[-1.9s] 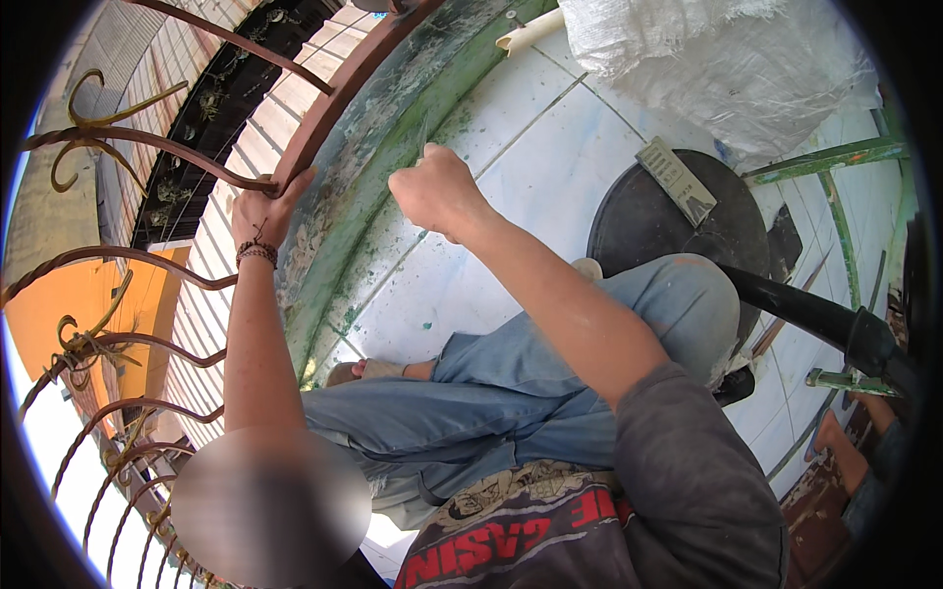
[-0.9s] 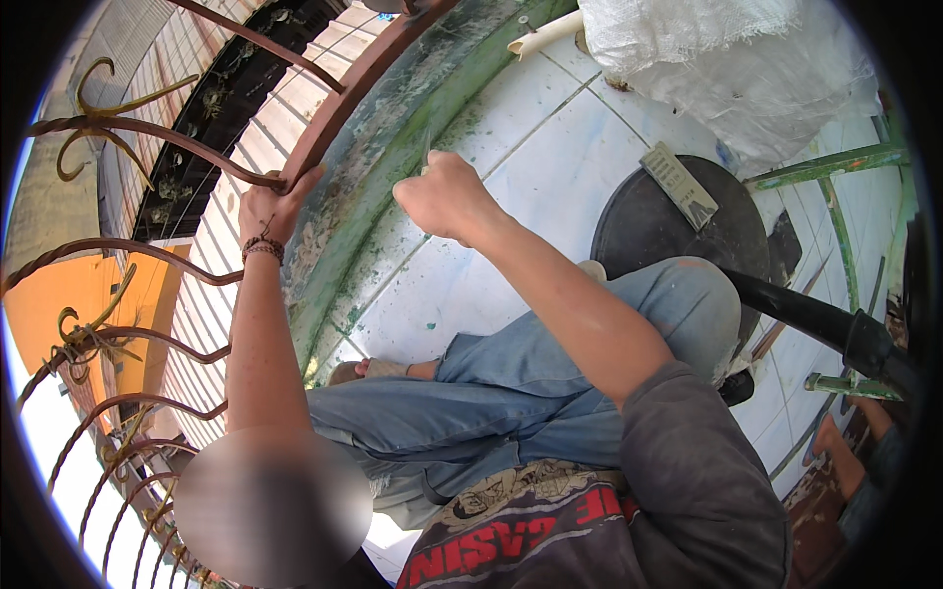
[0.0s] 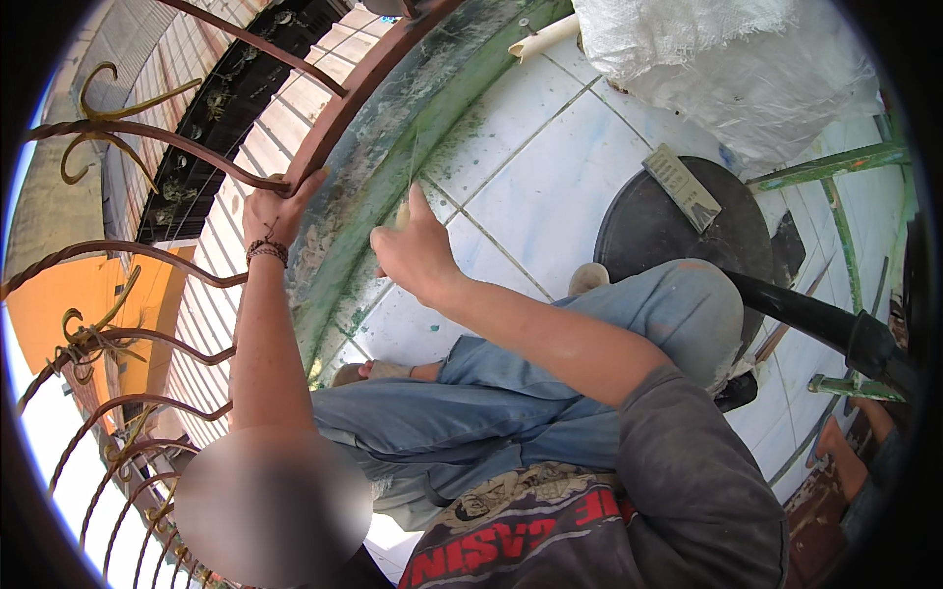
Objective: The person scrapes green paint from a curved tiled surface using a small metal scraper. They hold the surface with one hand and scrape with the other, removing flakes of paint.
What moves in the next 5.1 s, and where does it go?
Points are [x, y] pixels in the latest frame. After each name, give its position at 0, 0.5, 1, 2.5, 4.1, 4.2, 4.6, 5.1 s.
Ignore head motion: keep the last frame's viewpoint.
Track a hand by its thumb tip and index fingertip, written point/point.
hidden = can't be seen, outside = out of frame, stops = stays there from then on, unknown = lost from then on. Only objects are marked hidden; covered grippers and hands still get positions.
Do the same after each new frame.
small metal scraper with green handle: [407, 194] [426, 183] [430, 184] [439, 175] [442, 165] [432, 169] [462, 142] [440, 157]
right hand: [378, 229]/[408, 193] [406, 215]/[428, 189] [410, 220]/[429, 193] [423, 203]/[443, 167] [423, 192]/[447, 163] [424, 190]/[446, 157] [427, 181]/[455, 153] [423, 192]/[452, 151]

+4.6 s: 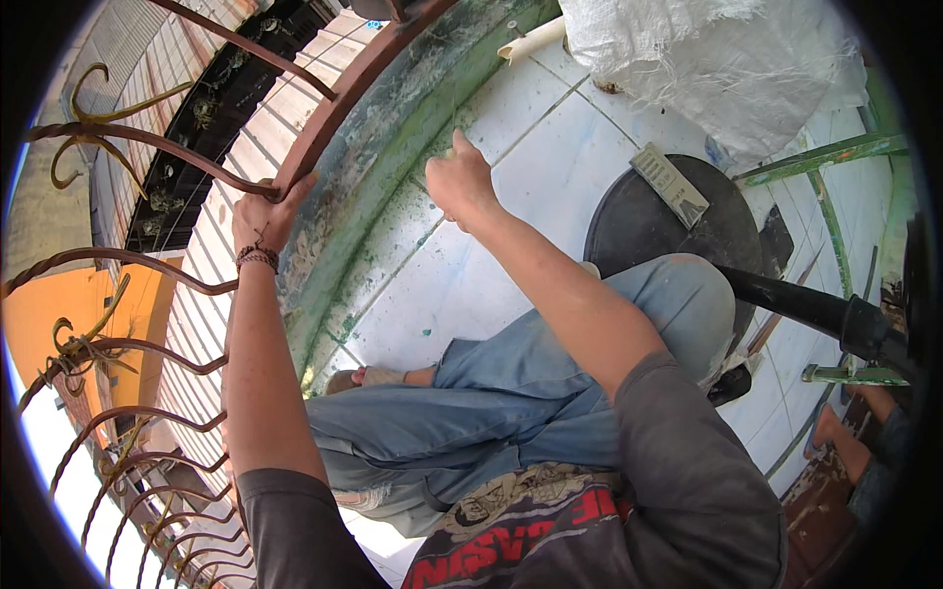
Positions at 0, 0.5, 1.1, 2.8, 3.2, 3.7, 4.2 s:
small metal scraper with green handle: [452, 146] [430, 161] [436, 163] [449, 154] [430, 167] [434, 164] [437, 163]

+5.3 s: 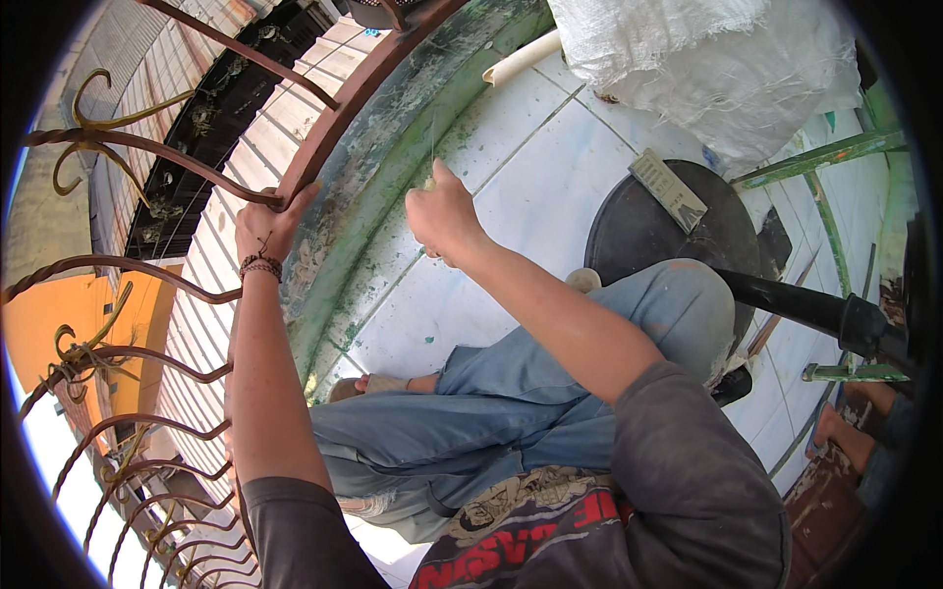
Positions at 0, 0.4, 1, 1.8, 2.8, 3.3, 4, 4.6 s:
small metal scraper with green handle: [432, 171] [444, 159] [437, 160] [438, 158] [444, 164] [448, 161] [447, 159] [410, 190]
right hand: [419, 205]/[439, 173] [436, 193]/[454, 157] [435, 191]/[450, 152] [428, 192]/[446, 154] [436, 189]/[432, 152] [436, 182]/[444, 150] [439, 161]/[448, 147] [399, 200]/[414, 177]

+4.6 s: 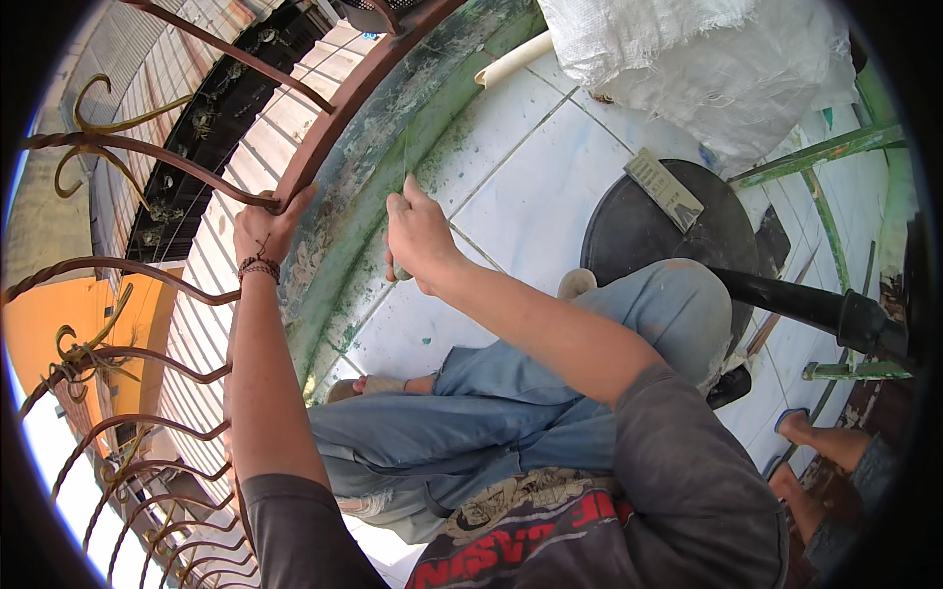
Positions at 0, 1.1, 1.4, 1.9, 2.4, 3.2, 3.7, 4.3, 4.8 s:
small metal scraper with green handle: [405, 191] [405, 196] [420, 181] [424, 172] [423, 173] [431, 163] [435, 161] [438, 151] [417, 181]
right hand: [394, 202]/[409, 178] [399, 197]/[408, 180] [411, 190]/[417, 176] [422, 174]/[425, 161] [418, 172]/[425, 160] [422, 164]/[428, 153] [428, 172]/[435, 151] [426, 159]/[431, 152] [409, 190]/[422, 173]

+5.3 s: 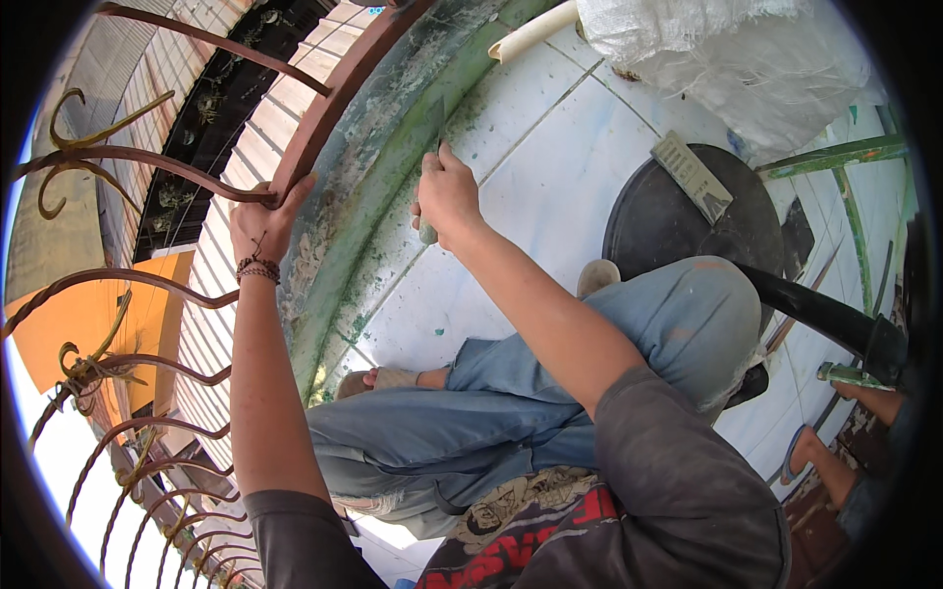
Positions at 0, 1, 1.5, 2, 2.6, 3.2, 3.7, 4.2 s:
small metal scraper with green handle: [438, 155] [418, 168] [430, 160] [439, 152] [430, 156] [444, 138] [447, 139] [448, 126]
right hand: [431, 159]/[434, 141] [412, 172]/[415, 156] [420, 164]/[410, 166] [430, 155]/[434, 142] [420, 163]/[434, 146] [435, 142]/[432, 130] [436, 149]/[434, 132] [441, 127]/[443, 120]

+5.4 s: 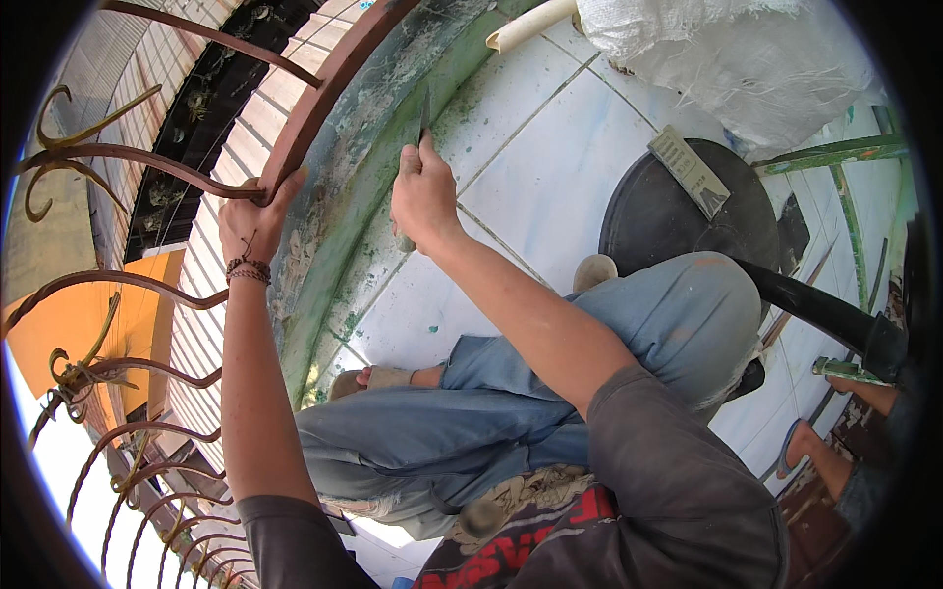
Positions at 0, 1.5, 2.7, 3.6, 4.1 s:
small metal scraper with green handle: [420, 147] [465, 109] [466, 125] [477, 282] [438, 294]
left hand: [302, 175]/[270, 196] [304, 173]/[270, 194] [308, 171]/[277, 202] [316, 216]/[257, 194] [386, 265]/[359, 254]
right hand: [419, 139]/[421, 129] [445, 135]/[457, 100] [453, 126]/[446, 100] [452, 290]/[456, 246] [434, 330]/[428, 316]

